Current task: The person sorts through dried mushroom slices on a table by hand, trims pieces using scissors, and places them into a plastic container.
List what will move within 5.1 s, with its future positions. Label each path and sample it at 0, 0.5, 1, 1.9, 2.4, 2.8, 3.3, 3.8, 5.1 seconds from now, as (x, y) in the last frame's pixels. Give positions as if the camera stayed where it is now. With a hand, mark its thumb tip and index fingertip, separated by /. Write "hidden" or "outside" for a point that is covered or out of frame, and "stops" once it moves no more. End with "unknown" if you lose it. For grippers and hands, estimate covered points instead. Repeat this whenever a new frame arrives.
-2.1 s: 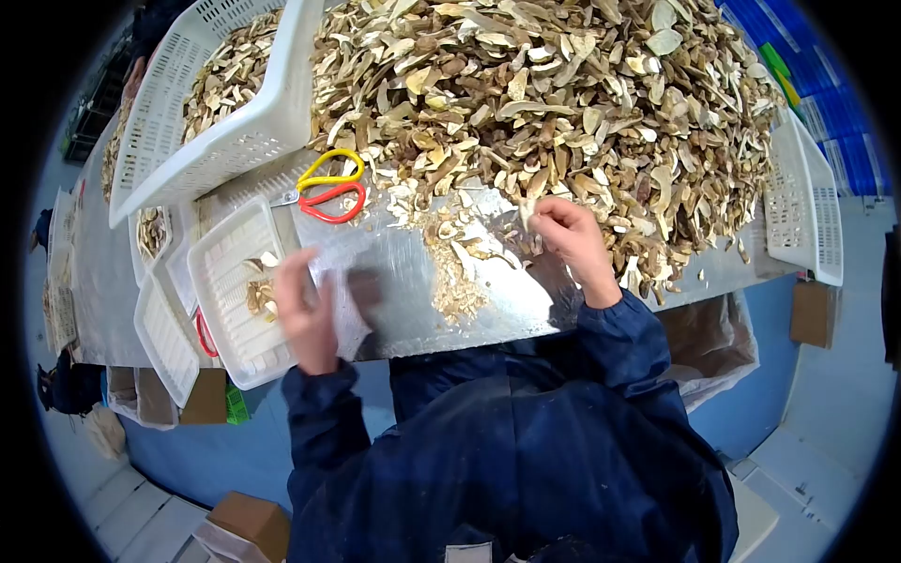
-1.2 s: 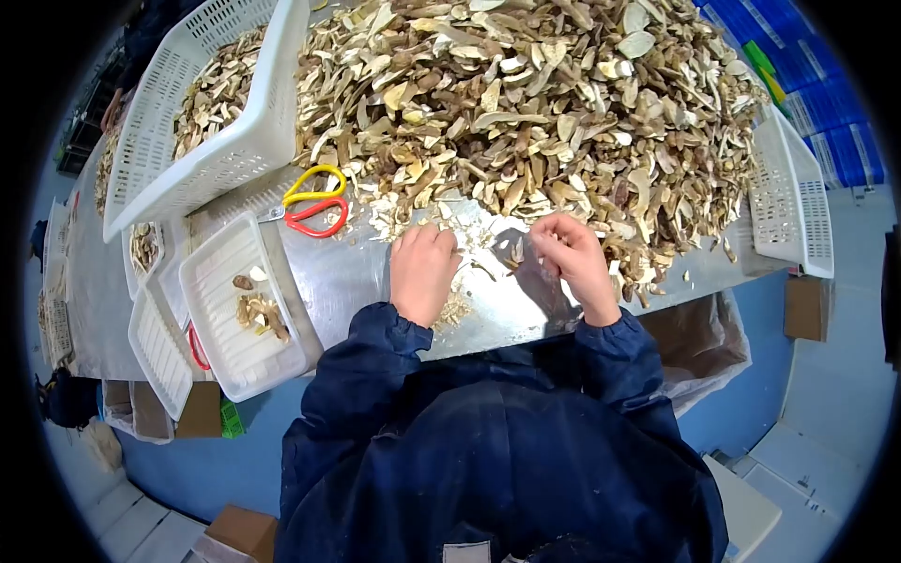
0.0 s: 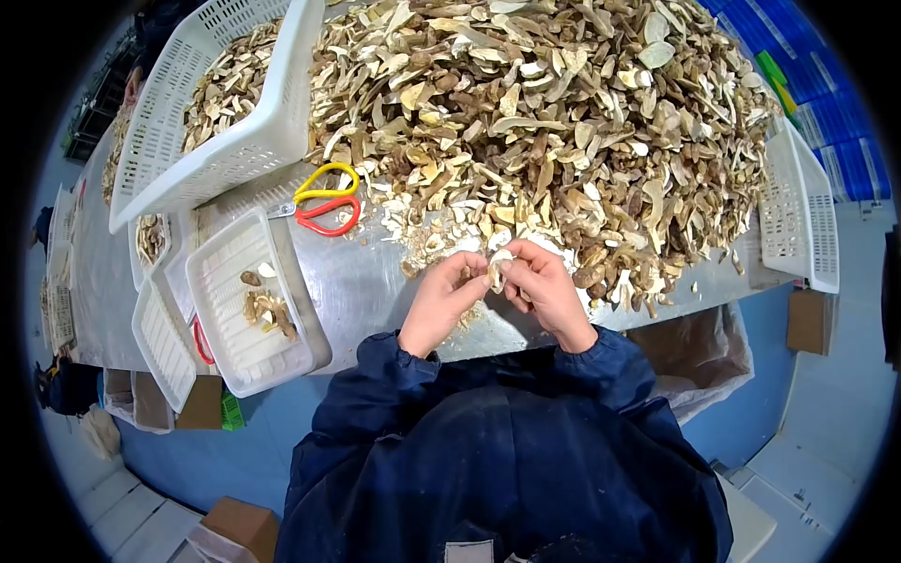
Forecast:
handful of dried mushroom slices: (497, 272) (490, 265) (440, 274) (417, 293) (398, 314) (408, 310) (421, 306) (444, 316) (445, 327)
long yellowish mushroom slice: hidden hidden hidden (451, 265) (404, 266) stops
left hand: (487, 281)/(486, 273) (489, 276)/(484, 246) (435, 283)/(453, 249) (441, 286)/(444, 291) (402, 284)/(421, 287) (461, 283)/(468, 270) (426, 283)/(431, 286) (434, 277)/(463, 270) (423, 292)/(446, 291)
right hand: (503, 262)/(496, 259) (504, 261)/(490, 253) (510, 227)/(513, 210) (531, 259)/(521, 249) (509, 266)/(509, 258) (496, 248)/(495, 258) (510, 212)/(507, 206) (489, 279)/(462, 239) (539, 218)/(540, 207)

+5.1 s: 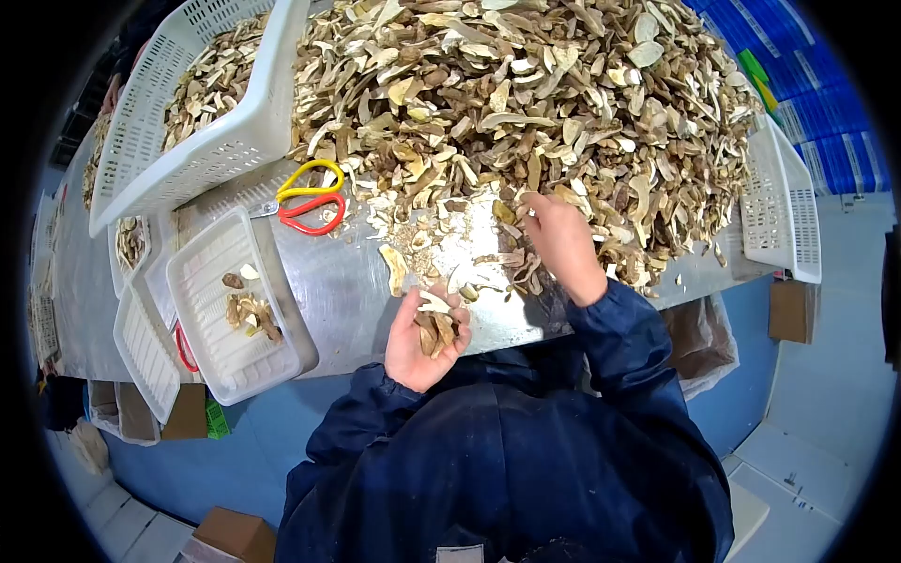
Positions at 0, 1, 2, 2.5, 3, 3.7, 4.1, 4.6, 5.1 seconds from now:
handful of dried mushroom slices: (435, 325) (446, 317) (445, 319) (434, 315) (428, 310) (419, 310) (425, 310) (229, 310) (243, 309)
left hand: (411, 290)/(436, 288) (419, 279)/(450, 271) (421, 285)/(453, 279) (403, 283)/(428, 279) (397, 281)/(424, 268) (384, 281)/(410, 268) (391, 283)/(416, 271) (222, 296)/(220, 279) (417, 284)/(435, 282)
right hand: (527, 214)/(527, 203) (523, 230)/(527, 224) (504, 213)/(510, 206) (460, 211)/(469, 210) (456, 214)/(456, 209) (452, 244)/(466, 237) (440, 266)/(439, 264) (470, 218)/(472, 205) (490, 230)/(492, 218)

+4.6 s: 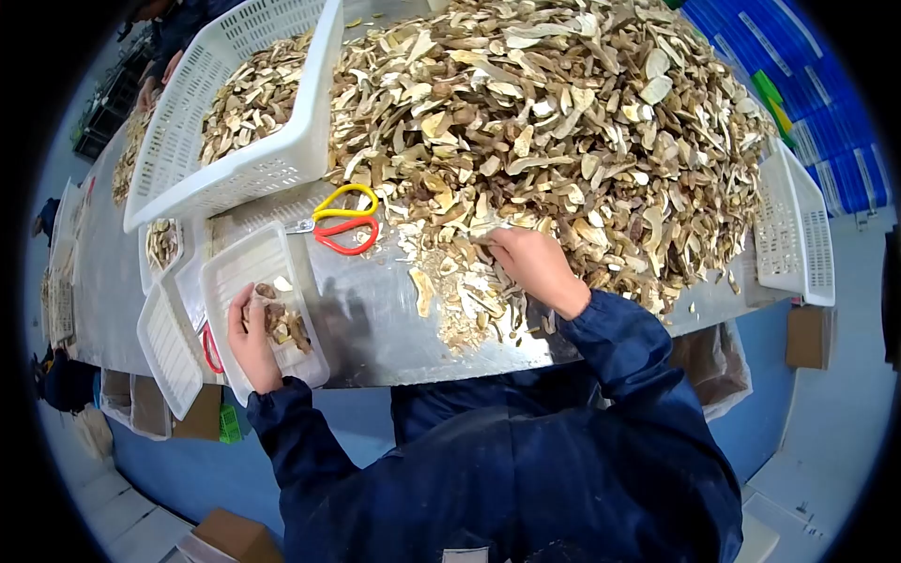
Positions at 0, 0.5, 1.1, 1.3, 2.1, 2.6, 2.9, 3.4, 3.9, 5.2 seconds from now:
handful of dried mushroom slices: hidden (447, 333) (449, 334) (446, 330) (443, 343) (449, 333) (451, 331) (450, 331) (454, 327) (250, 354)
left hand: (257, 303)/(256, 287) (444, 305)/(461, 303) (436, 303)/(454, 289) (426, 300)/(449, 283) (432, 307)/(443, 314) (438, 300)/(461, 286) (438, 300)/(457, 290) (440, 302)/(459, 289) (437, 299)/(456, 286) (215, 350)/(224, 320)
right hand: (495, 246)/(496, 234) (513, 258)/(515, 247) (489, 258)/(502, 256) (474, 275)/(485, 271) (474, 232)/(495, 228) (504, 252)/(515, 254) (488, 250)/(500, 238) (508, 248)/(516, 248) (487, 247)/(489, 221) (532, 257)/(524, 247)

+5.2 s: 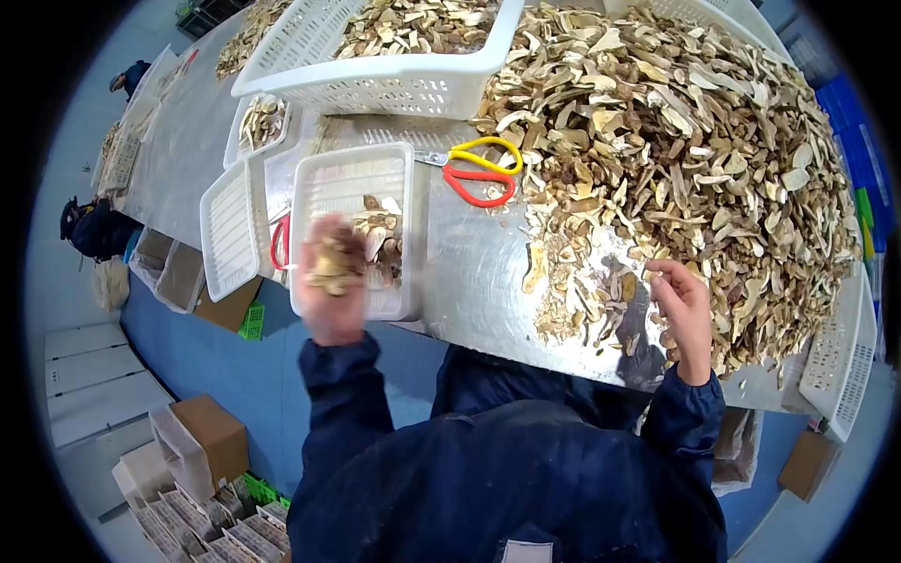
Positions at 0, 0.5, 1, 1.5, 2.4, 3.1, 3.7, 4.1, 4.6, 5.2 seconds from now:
red and yellow scissors: (469, 167) (469, 167) (469, 167) (469, 167) (469, 167) (538, 237) (676, 374) (647, 383) (613, 367) (591, 375)
handful of dried mushroom slices: (334, 263) (327, 238) stops
small bunch of mushroom slices: hidden hidden hidden hidden hidden hidden hidden (595, 237) (618, 280) (594, 297)
left hand: (300, 246)/(325, 218) (417, 241)/(419, 213) (569, 271)/(590, 265) (560, 267)/(578, 265) (492, 222)/(491, 208) (540, 279)/(555, 274) (613, 298)/(616, 282) (600, 233)/(594, 223) (621, 284)/(614, 263) (613, 320)/(604, 299)
right hand: (653, 280)/(648, 268) (635, 240)/(638, 228) (609, 265)/(613, 249) (606, 254)/(605, 240) (583, 274)/(582, 260) (607, 270)/(570, 279) (684, 388)/(679, 335) (679, 410)/(658, 350) (622, 392)/(627, 350) (596, 395)/(609, 360)

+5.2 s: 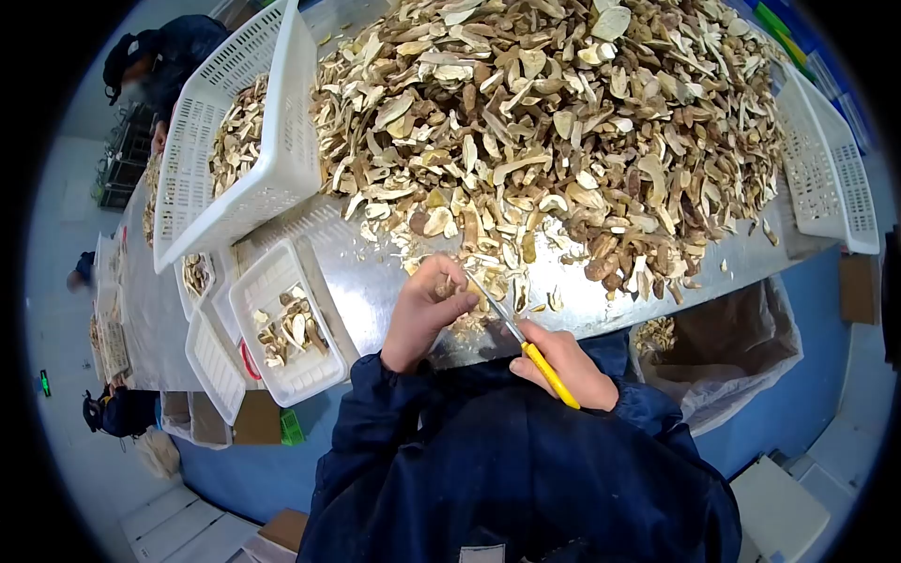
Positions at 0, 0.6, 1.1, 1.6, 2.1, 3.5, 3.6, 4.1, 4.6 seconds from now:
red and yellow scissors: (527, 348) (533, 341) (544, 329) (557, 326) (545, 329) (538, 335) (544, 330) (557, 332) (558, 321)
small bunch of mushroom slices: (446, 287) (407, 232) (439, 238) (446, 247) (453, 258) (425, 322) (348, 321) hidden hidden
few small brown mushroom pieces: hidden hidden hidden hidden hidden hidden hidden (419, 223) (374, 241)
left hand: (478, 296)/(459, 283) (427, 233)/(426, 227) (436, 240)/(442, 229) (475, 232)/(458, 230) (454, 238)/(467, 229) (413, 286)/(425, 283) (333, 301)/(336, 292) (416, 236)/(418, 210) (355, 224)/(372, 215)
right hand: (508, 373)/(512, 332) (519, 360)/(512, 331) (530, 344)/(523, 320) (539, 337)/(533, 314) (528, 345)/(527, 320) (520, 347)/(513, 323) (526, 343)/(519, 316) (541, 342)/(531, 316) (550, 323)/(531, 307)

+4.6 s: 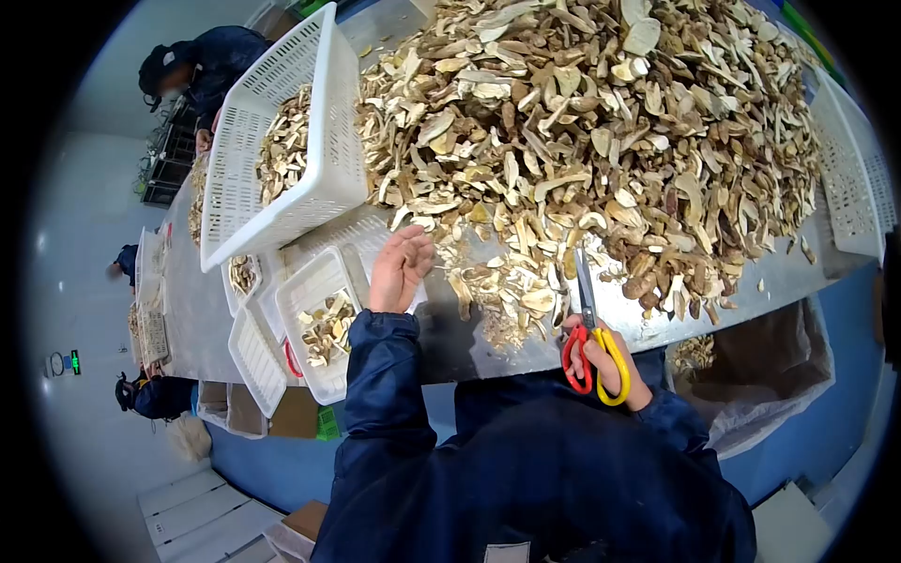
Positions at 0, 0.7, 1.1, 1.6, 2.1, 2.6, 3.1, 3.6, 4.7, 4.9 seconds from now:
red and yellow scissors: (593, 338) (595, 339) (595, 338) (596, 338) (596, 338) (596, 339) (594, 338) (595, 340) (575, 355) (575, 357)
few small brown mushroom pieces: (418, 253) hidden hidden (434, 228) (459, 212) (371, 261) (306, 303) (314, 286) stops
left hand: (400, 236)/(417, 228) (440, 247)/(439, 246) (453, 216)/(440, 207) (443, 232)/(442, 224) (468, 211)/(458, 201) (486, 227)/(486, 209) (315, 298)/(304, 288) (427, 221)/(414, 204) (528, 303)/(521, 283) (535, 309)/(519, 284)
right hand: (584, 341)/(567, 323) (583, 344)/(571, 324) (583, 343)/(571, 324) (582, 344)/(571, 324) (580, 343)/(571, 323) (580, 342)/(572, 323) (580, 342)/(571, 322) (580, 341)/(572, 322) (552, 381)/(574, 322) (550, 382)/(570, 331)

